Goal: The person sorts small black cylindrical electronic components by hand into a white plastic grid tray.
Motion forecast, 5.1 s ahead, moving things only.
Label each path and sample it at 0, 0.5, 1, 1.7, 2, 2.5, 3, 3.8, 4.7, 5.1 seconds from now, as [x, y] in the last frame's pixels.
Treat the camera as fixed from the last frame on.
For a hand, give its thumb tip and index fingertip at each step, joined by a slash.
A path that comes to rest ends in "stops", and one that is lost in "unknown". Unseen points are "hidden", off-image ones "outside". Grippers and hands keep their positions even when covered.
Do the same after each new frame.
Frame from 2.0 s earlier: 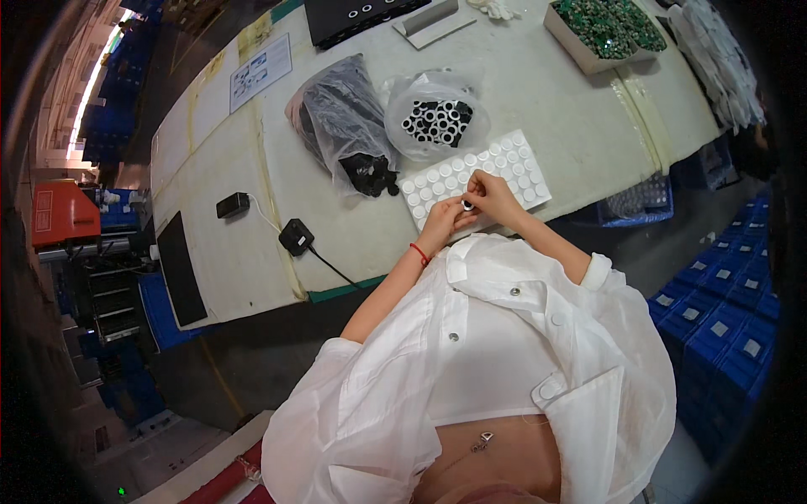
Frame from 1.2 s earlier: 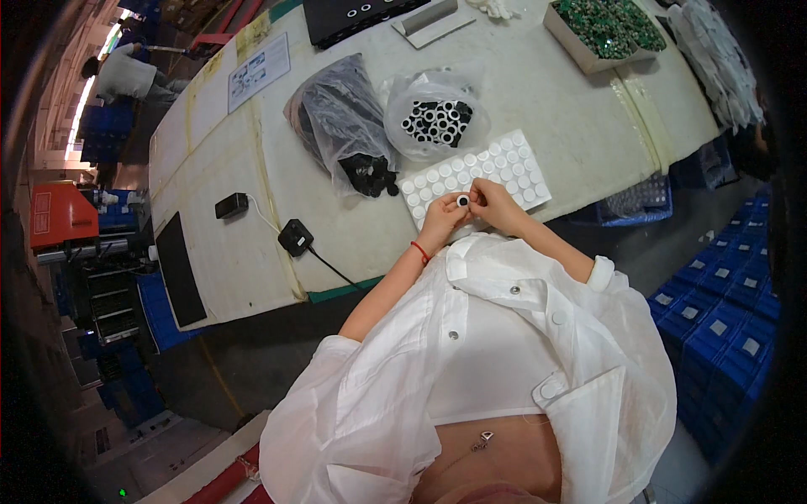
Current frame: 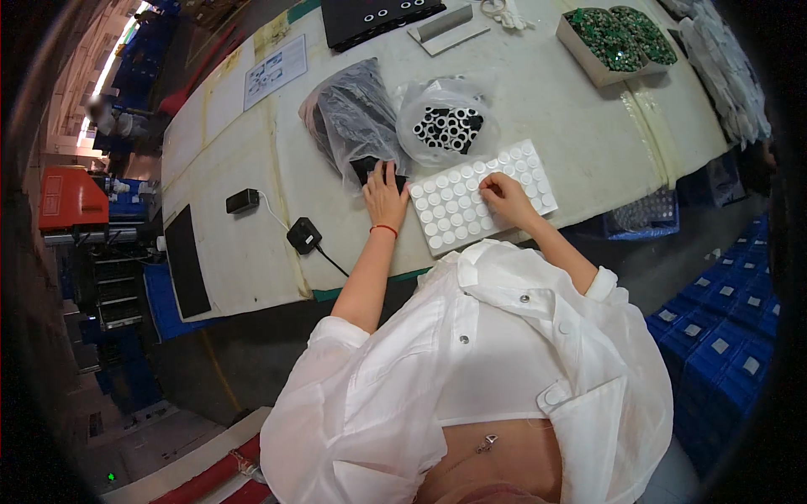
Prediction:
bunch of small black discs: [392, 179] [394, 177] [396, 176] [442, 200] [438, 197] [460, 209] [464, 212] stops
small black disc: hidden hidden hidden hidden [469, 175] [469, 190] [472, 193] stops
left hand: [406, 183]/[389, 163] [396, 168]/[387, 165] [386, 156]/[392, 162] [439, 177]/[445, 187] [435, 173]/[446, 178] [463, 186]/[473, 186] [469, 192]/[474, 190] [469, 192]/[474, 205] [476, 206]/[481, 201] [477, 205]/[478, 197]
right hand: [484, 192]/[485, 189] [486, 193]/[487, 189] [486, 191]/[487, 188] [461, 199]/[455, 194] [484, 179]/[481, 172] [495, 196]/[489, 188] [499, 202]/[502, 199] [483, 193]/[492, 187] [485, 196]/[491, 191] [481, 202]/[488, 197]

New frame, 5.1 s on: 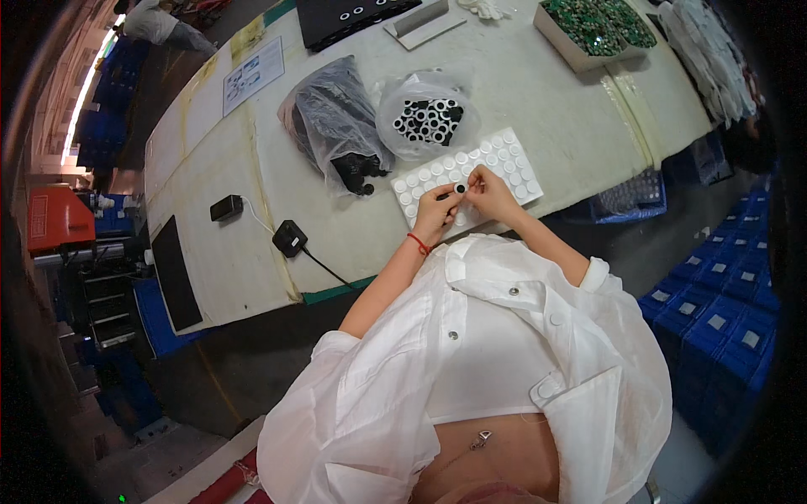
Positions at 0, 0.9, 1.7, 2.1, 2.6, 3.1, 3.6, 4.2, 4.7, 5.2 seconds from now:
bunch of small black discs: [445, 208] [458, 209] [461, 207] [460, 204] [460, 203] [461, 202] [462, 201] [459, 207] [464, 210] [465, 209]
left hand: [461, 196]/[462, 189] [465, 188]/[474, 187] [475, 191]/[480, 185] [474, 193]/[481, 188] [473, 191]/[480, 191] [476, 195]/[479, 188] [467, 182]/[471, 179] [448, 171]/[470, 177] [473, 189]/[483, 189] [474, 189]/[483, 189]
right hand: [465, 193]/[472, 187] [516, 160]/[514, 158] [518, 189]/[517, 182] [482, 182]/[487, 181] [481, 181]/[488, 180] [481, 193]/[488, 190] [457, 138]/[456, 130] [468, 202]/[466, 193] [515, 170]/[518, 167] [530, 172]/[531, 170]

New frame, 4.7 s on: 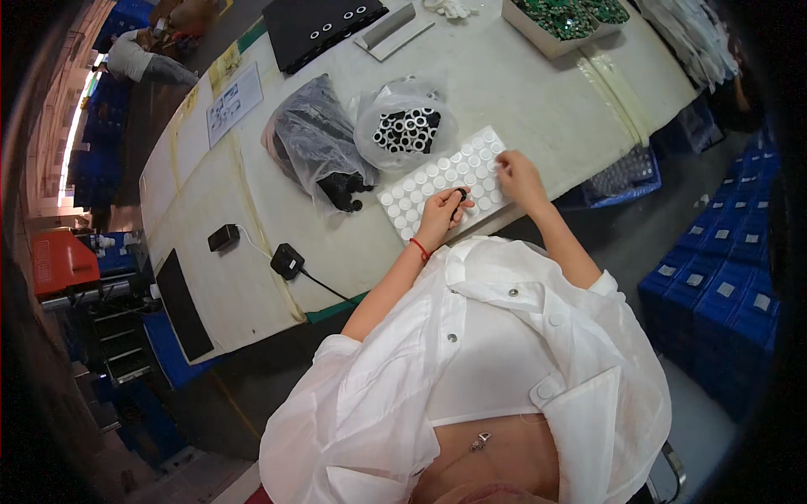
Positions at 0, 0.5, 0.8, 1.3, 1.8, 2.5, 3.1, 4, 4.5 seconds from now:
left hand: [459, 193]/[469, 191] [460, 192]/[469, 191] [456, 193]/[465, 189] [456, 194]/[465, 192] [452, 192]/[462, 198] [459, 197]/[463, 203] [459, 197]/[465, 197] [426, 181]/[455, 186] [424, 181]/[454, 183]
right hand: [499, 168]/[502, 164] [515, 168]/[516, 165] [513, 172]/[516, 173] [514, 170]/[515, 168] [466, 188]/[469, 190] [461, 186]/[467, 189] [464, 191]/[472, 187] [447, 177]/[443, 169] [447, 215]/[445, 206]

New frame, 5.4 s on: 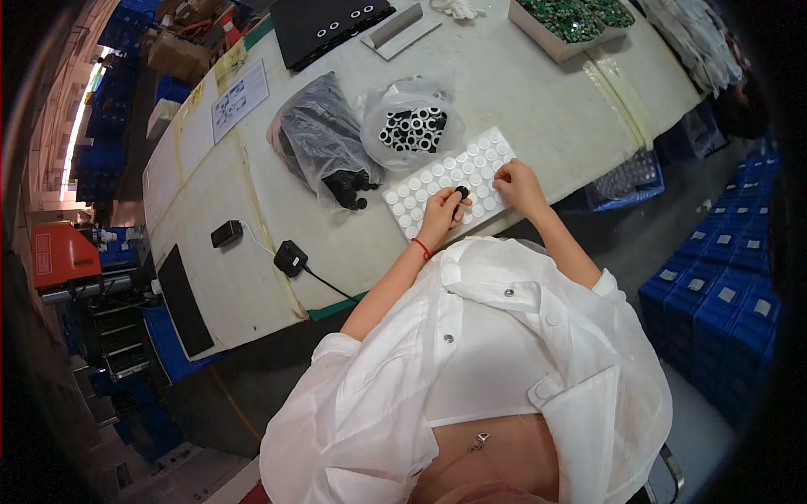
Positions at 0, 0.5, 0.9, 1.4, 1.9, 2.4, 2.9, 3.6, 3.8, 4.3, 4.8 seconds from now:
left hand: [459, 193]/[466, 195] [461, 195]/[469, 199] [460, 191]/[470, 202] [464, 197]/[471, 208] [461, 197]/[471, 208] [466, 204]/[469, 205] [424, 181]/[460, 184] [445, 185]/[465, 195] [460, 190]/[467, 190] stops
right hand: [498, 183]/[499, 180] [492, 188]/[496, 185] [469, 191]/[473, 191] [468, 189]/[468, 190] [470, 189]/[473, 192] [466, 198]/[466, 189] [445, 163]/[443, 157] [463, 197]/[459, 190] [489, 173]/[488, 168] [492, 174]/[492, 171] [466, 185]/[471, 184]

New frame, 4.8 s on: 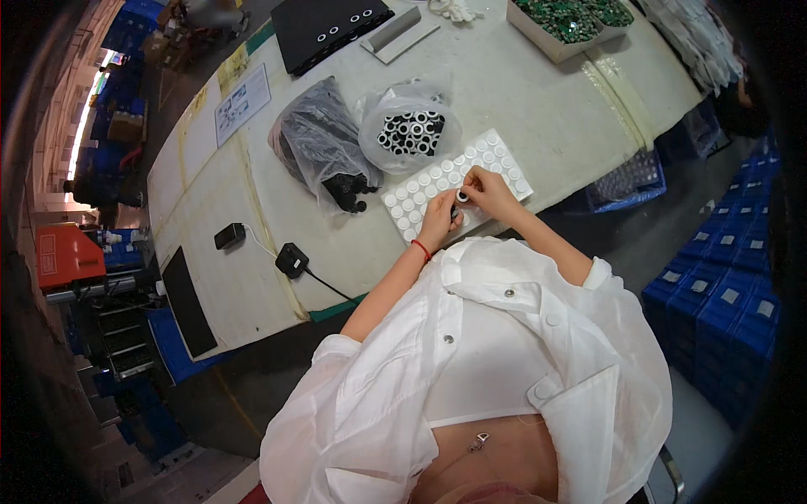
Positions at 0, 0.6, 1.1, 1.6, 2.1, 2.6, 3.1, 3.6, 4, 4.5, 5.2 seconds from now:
left hand: [454, 191]/[464, 194] [461, 199]/[465, 196] [463, 196]/[464, 193] [424, 181]/[450, 179] [440, 184]/[453, 184] [458, 191]/[471, 198] [472, 196]/[479, 195] [468, 194]/[476, 203] [468, 197]/[476, 206] [469, 201]/[475, 205] [452, 194]/[459, 195]
right hand: [464, 188]/[469, 186] [467, 193]/[472, 190] [446, 177]/[444, 168] [448, 215]/[446, 206] [458, 214]/[457, 204] [500, 177]/[505, 175] [512, 188]/[514, 186] [482, 195]/[485, 195] [476, 189]/[480, 188] [476, 192]/[481, 191] [437, 142]/[435, 130]

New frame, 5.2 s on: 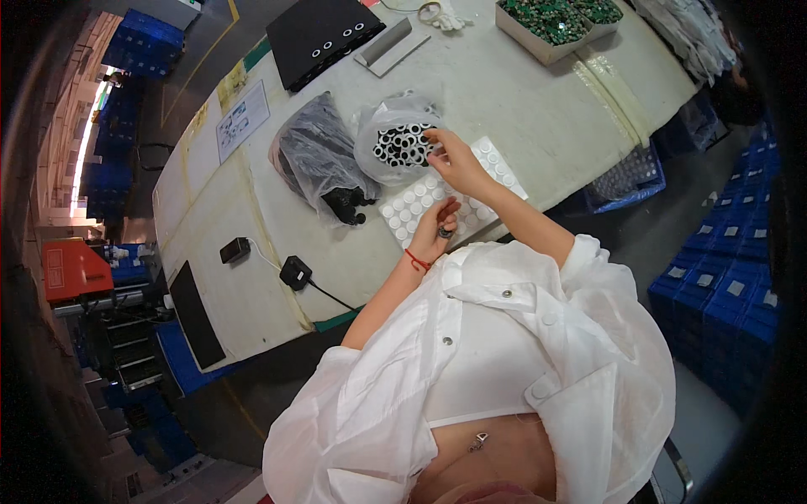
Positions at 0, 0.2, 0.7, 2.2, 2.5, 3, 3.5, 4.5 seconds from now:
bunch of small black discs: [445, 232] [438, 216] hidden hidden hidden hidden hidden hidden
left hand: [449, 203]/[456, 203] [435, 201]/[442, 198] [467, 200]/[475, 196] [469, 208]/[481, 203] [472, 211]/[484, 202] [476, 211]/[480, 200] [467, 218]/[466, 204] [456, 203]/[465, 197]
right hand: [431, 153]/[428, 140] [452, 171]/[447, 164] [521, 186]/[523, 184] [475, 198]/[480, 196] [477, 200]/[481, 197] [478, 209]/[482, 203] [455, 210]/[451, 201] [507, 196]/[508, 193]

